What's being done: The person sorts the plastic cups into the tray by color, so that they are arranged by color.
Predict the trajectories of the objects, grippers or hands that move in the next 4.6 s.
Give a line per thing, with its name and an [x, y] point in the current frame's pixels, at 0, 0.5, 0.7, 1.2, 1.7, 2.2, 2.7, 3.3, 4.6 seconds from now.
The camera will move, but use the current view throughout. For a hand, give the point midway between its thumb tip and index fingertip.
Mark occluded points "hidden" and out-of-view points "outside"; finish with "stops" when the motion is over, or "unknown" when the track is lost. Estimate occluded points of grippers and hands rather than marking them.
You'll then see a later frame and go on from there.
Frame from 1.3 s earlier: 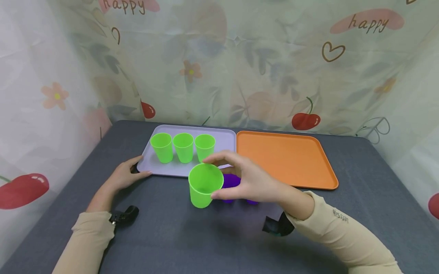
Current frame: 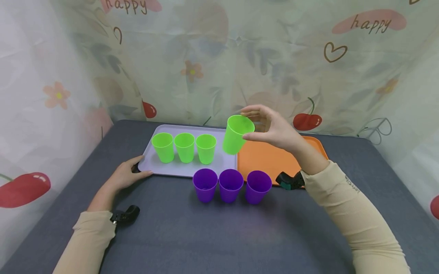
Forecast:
green plastic cup: [237, 134] [241, 134] [240, 137] [234, 143] [231, 147] [228, 151] stops
right hand: [242, 125] [244, 125] [242, 128] [236, 133] [232, 138] [229, 140] [229, 142] [233, 137] [319, 153]

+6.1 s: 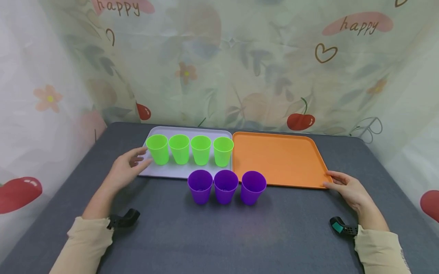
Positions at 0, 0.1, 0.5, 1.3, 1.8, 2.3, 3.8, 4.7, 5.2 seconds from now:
purple plastic cup: [200, 186] [200, 186] [200, 186] [200, 186] [200, 187] [195, 174] [239, 134] [255, 146] [253, 148]
left hand: [153, 155] [162, 157] [181, 168] [202, 178] [203, 179] [197, 168] [241, 129] [255, 141] [254, 144]

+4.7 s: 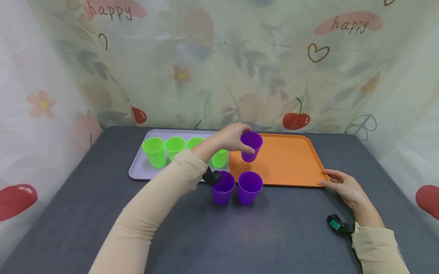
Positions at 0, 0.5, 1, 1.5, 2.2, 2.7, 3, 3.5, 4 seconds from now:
left hand: [251, 142] [249, 144] [249, 147] [250, 147] [251, 141] [238, 158] [228, 168] [221, 178] [222, 179]

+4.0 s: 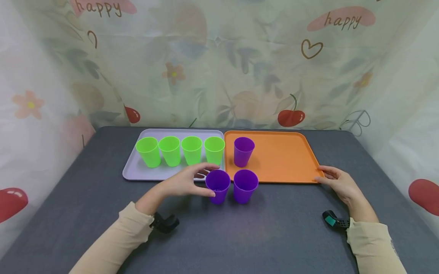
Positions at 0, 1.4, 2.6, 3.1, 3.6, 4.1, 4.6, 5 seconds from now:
purple plastic cup: [218, 186] [216, 180] [237, 144] [244, 135] [256, 136] [266, 138] [270, 143] [268, 144]
left hand: [217, 178] [216, 172] [236, 140] [245, 130] [256, 130] [266, 134] [270, 139] [268, 140]

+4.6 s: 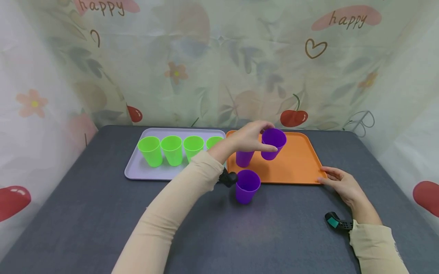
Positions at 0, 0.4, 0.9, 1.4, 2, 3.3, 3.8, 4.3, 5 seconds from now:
purple plastic cup: [272, 143] [270, 145] [270, 145] [273, 146] [273, 148] [269, 153] stops
left hand: [273, 139] [271, 140] [271, 141] [274, 141] [275, 143] [271, 144] [273, 138] [259, 147] [248, 172]

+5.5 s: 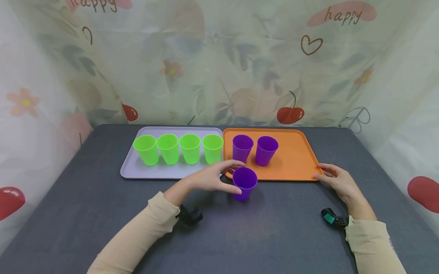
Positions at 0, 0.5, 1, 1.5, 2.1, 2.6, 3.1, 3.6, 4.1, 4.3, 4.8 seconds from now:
purple plastic cup: [244, 184] [244, 184] [244, 184] [244, 182] [245, 178] [249, 174] [254, 172] [263, 169] [277, 164] [281, 163] [286, 161]
left hand: [242, 176] [242, 176] [243, 177] [243, 175] [246, 170] [250, 167] [255, 167] [263, 164] [276, 159] [280, 158] [286, 155]

